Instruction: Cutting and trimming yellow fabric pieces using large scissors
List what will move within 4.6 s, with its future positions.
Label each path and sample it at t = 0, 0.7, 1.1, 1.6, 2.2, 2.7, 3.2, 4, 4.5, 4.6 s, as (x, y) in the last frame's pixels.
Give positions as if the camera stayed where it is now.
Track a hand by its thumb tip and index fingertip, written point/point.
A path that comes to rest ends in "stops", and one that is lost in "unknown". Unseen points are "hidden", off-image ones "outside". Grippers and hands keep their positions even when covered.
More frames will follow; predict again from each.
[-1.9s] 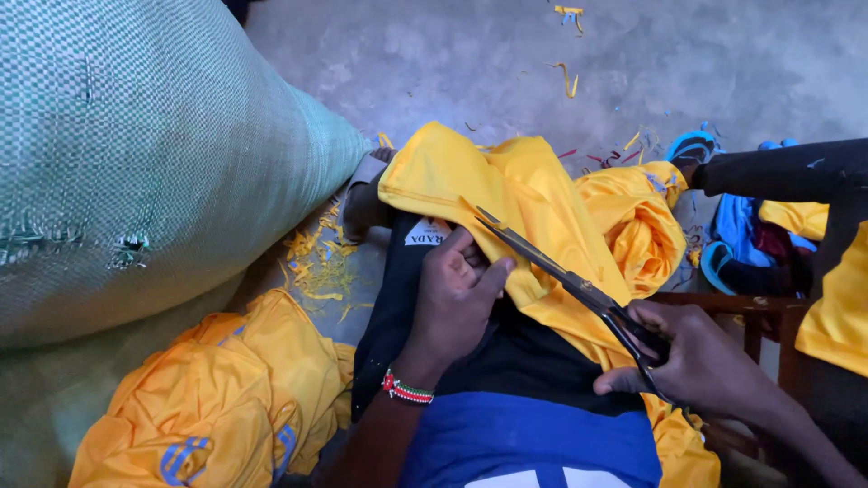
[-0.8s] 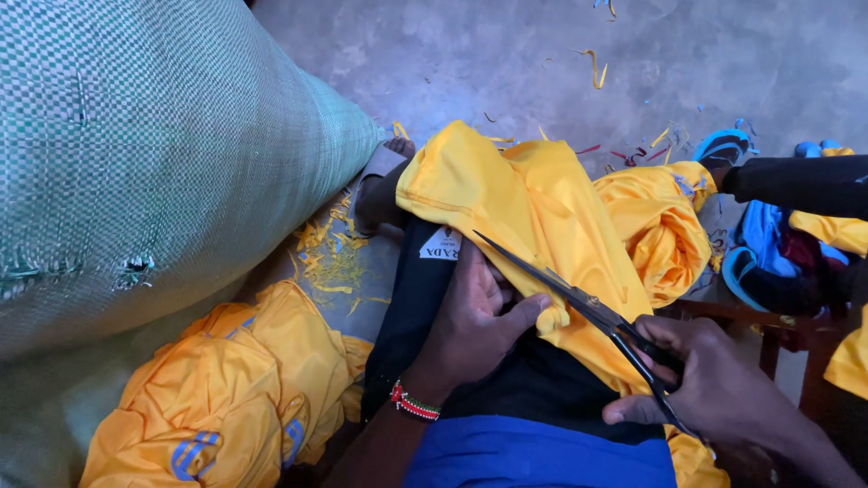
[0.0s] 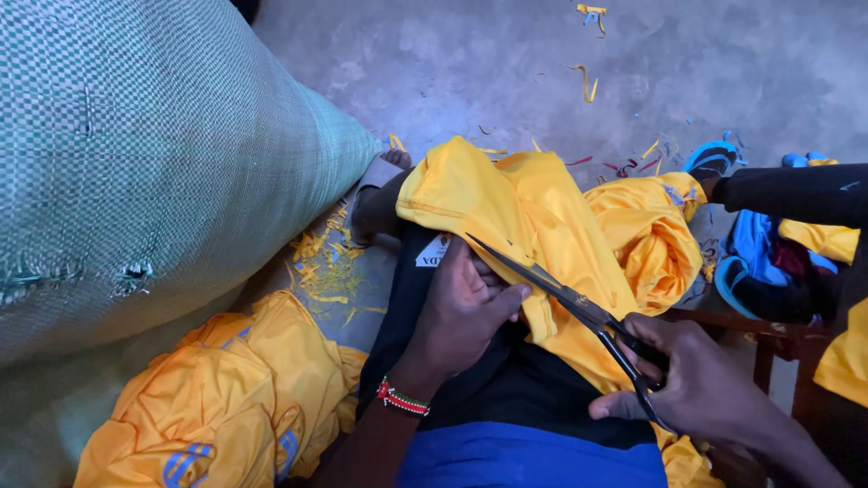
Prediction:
large black-handled scissors: (576, 304) (566, 290) (565, 285) (560, 274) (561, 274) (553, 260) (564, 192) (596, 171) (616, 173) (622, 176)
yellow jersey shirt: (532, 237) (530, 228) (524, 229) (530, 223) (532, 220) (535, 225) (557, 246) (578, 251) (585, 275) (586, 274)
left hand: (529, 285)/(504, 243) (531, 288)/(496, 220) (526, 280)/(501, 227) (525, 262)/(497, 208) (527, 267)/(499, 218) (528, 271)/(502, 222) (531, 283)/(514, 262) (575, 316)/(577, 281) (564, 247)/(567, 215) (557, 244)/(569, 202)
right hand: (588, 409)/(654, 368) (579, 395)/(649, 351) (582, 371)/(635, 350) (576, 388)/(644, 340) (574, 372)/(635, 338) (568, 347)/(626, 325) (549, 288)/(591, 286) (569, 246)/(587, 257) (586, 261)/(605, 267) (589, 261)/(609, 268)

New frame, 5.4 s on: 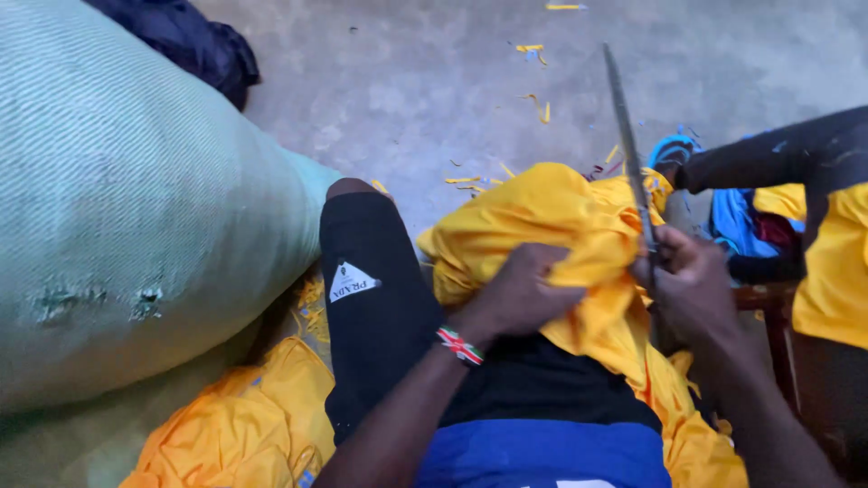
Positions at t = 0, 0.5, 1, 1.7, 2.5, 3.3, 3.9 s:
large black-handled scissors: (637, 186) (538, 172) (572, 174) (522, 163) (429, 190) (448, 198) (488, 273)
yellow jersey shirt: (563, 244) (541, 259) (572, 263) (477, 240) (449, 296) (471, 306) (470, 301)
left hand: (583, 288)/(572, 277) (580, 296)/(588, 290) (501, 304)/(492, 290) (314, 231)/(309, 246) (408, 320)/(386, 302) (395, 317)/(391, 324) (359, 318)/(366, 321)
right hand: (627, 252)/(631, 251) (564, 236)/(584, 236) (584, 235)/(601, 240) (533, 225)/(553, 231) (473, 250)/(473, 240) (491, 257)/(491, 247) (544, 302)/(572, 289)

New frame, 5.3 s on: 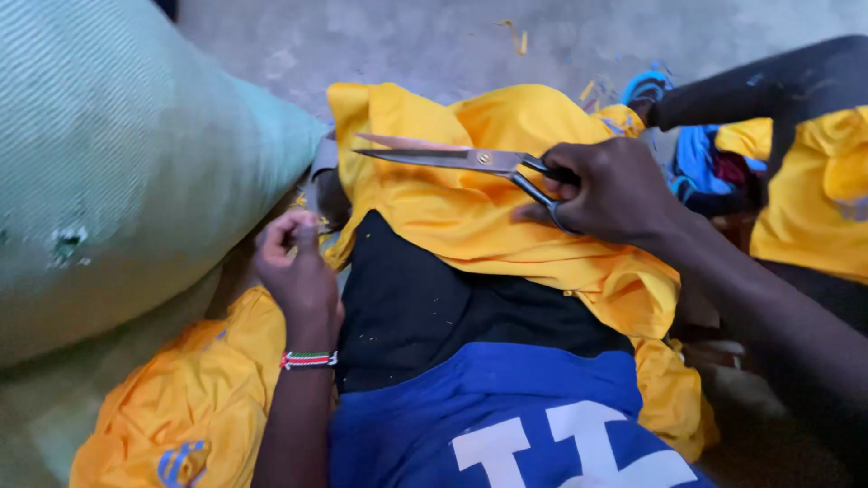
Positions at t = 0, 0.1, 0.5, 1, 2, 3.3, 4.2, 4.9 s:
large black-handled scissors: (484, 159) (493, 132) (510, 110) (501, 99) (546, 87) (475, 182) (490, 182) (455, 198)
yellow jersey shirt: (495, 203) (490, 195) (486, 193) (469, 196) (544, 133) (422, 226) (442, 225) (426, 236)
left hand: (316, 222)/(306, 216) (323, 221)/(298, 216) (332, 203)/(339, 209) (332, 243)/(328, 216) (387, 82)/(405, 67) (325, 240)/(330, 246) (345, 236)/(346, 241) (316, 248)/(322, 255)
right hand: (529, 212)/(557, 188) (527, 193)/(559, 173) (527, 162)/(571, 160) (528, 147)/(561, 146) (550, 135)/(587, 143) (532, 211)/(555, 191) (538, 211)/(579, 193) (542, 213)/(538, 190)

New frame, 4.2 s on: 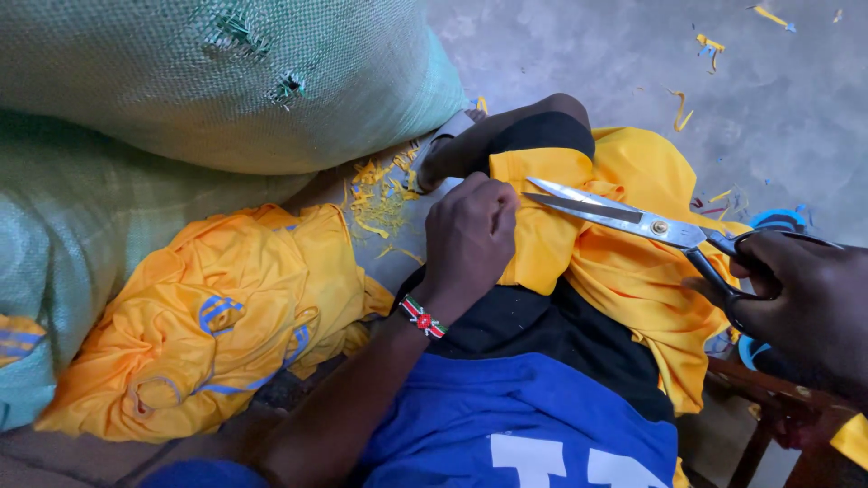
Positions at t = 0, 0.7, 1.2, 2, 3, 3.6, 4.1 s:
large black-handled scissors: (659, 228) (617, 225) (608, 213) (642, 232) (626, 234) (643, 223) (621, 212)
left hand: (510, 203)/(509, 208) (490, 199)/(492, 208) (478, 193)/(483, 202) (488, 199)/(489, 206) (476, 190)/(484, 195) (494, 178)/(498, 184) (489, 180)/(494, 184)
right hand: (695, 279)/(751, 284) (701, 283)/(713, 259) (693, 266)/(702, 255) (701, 288)/(737, 273) (707, 295)/(723, 281) (707, 288)/(731, 268) (709, 275)/(712, 247)

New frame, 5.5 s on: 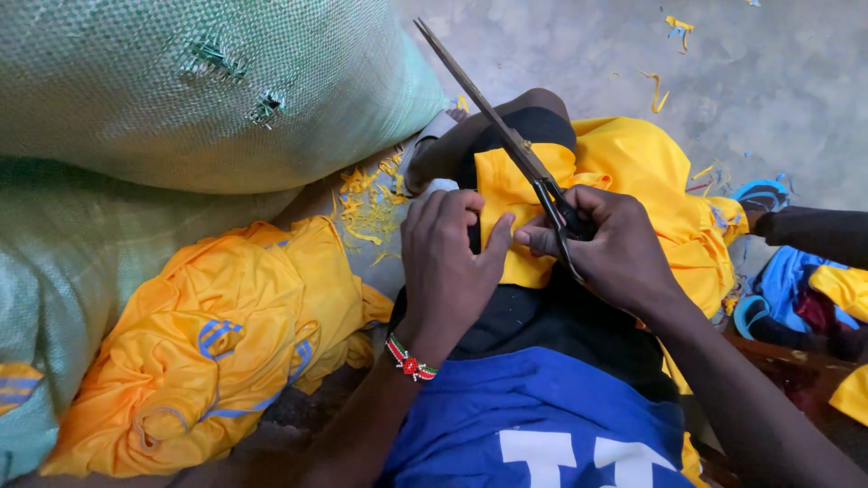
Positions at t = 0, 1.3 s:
large black-handled scissors: (523, 153) (652, 70)
yellow jersey shirt: (604, 190) (639, 235)
left hand: (505, 216)/(484, 213) (574, 190)/(600, 131)
right hand: (520, 243)/(542, 236) (615, 174)/(633, 165)

